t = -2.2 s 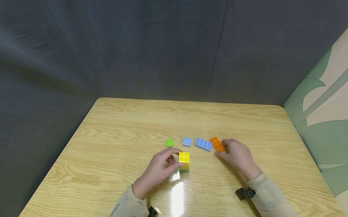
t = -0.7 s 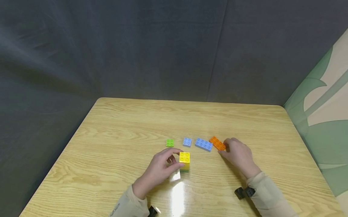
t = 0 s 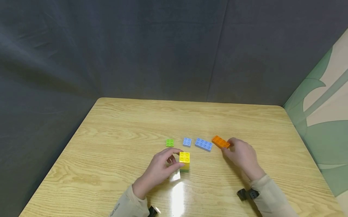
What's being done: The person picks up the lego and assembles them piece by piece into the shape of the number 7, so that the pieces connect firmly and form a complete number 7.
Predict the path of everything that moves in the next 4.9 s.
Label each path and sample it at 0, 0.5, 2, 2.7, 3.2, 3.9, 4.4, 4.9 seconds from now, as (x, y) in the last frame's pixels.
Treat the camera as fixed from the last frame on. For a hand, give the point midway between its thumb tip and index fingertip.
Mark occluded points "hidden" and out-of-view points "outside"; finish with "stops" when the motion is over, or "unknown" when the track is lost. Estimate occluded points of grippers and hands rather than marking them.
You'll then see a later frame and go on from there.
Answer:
orange 2x4 lego brick: (221, 142) (220, 140) (213, 140) (203, 144) (197, 147) (189, 154) (184, 156) (181, 156)
right hand: (229, 146) (230, 144) (224, 144) (214, 147) (208, 150) (199, 156) (194, 158) (191, 157)

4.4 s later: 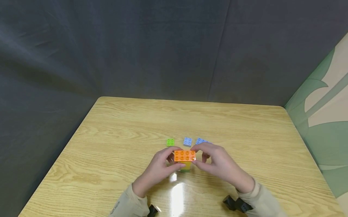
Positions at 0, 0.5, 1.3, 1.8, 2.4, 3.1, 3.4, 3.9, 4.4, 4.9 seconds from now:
right hand: (195, 157) (192, 157) (188, 158) stops

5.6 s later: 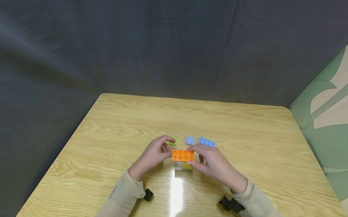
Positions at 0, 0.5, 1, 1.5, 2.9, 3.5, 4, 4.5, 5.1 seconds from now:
lime green 2x2 lego brick: (173, 140) (173, 140) (173, 140) (173, 140) (173, 142) (171, 145) (170, 150) (170, 153) (168, 154)
left hand: (178, 148) (178, 143) (177, 139) (177, 140) (177, 142) (176, 145) (174, 151) (175, 155) (174, 156)

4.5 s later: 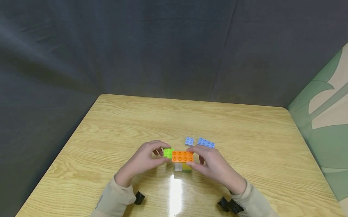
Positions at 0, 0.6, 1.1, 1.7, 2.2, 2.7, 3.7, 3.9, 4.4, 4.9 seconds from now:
right hand: (190, 158) (190, 158) (190, 158) (190, 158) (190, 158) (189, 158) (189, 158) (189, 158) (197, 151) (202, 148)

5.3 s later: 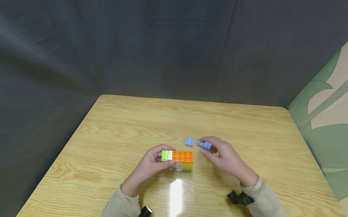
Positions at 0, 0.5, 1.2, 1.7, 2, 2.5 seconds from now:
right hand: (203, 146) (207, 145) (211, 144) stops

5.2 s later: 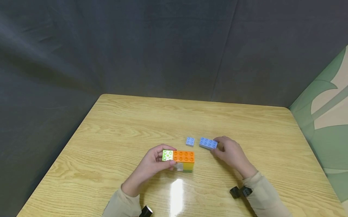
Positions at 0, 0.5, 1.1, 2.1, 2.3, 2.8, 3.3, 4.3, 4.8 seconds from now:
blue 2x4 lego brick: (208, 143) (210, 143) (208, 142) (205, 140) (205, 140) (204, 140) (203, 141) (197, 140) (191, 144)
right hand: (217, 145) (218, 144) (217, 143) (214, 143) (213, 143) (213, 143) (212, 143) (207, 144) (200, 147)

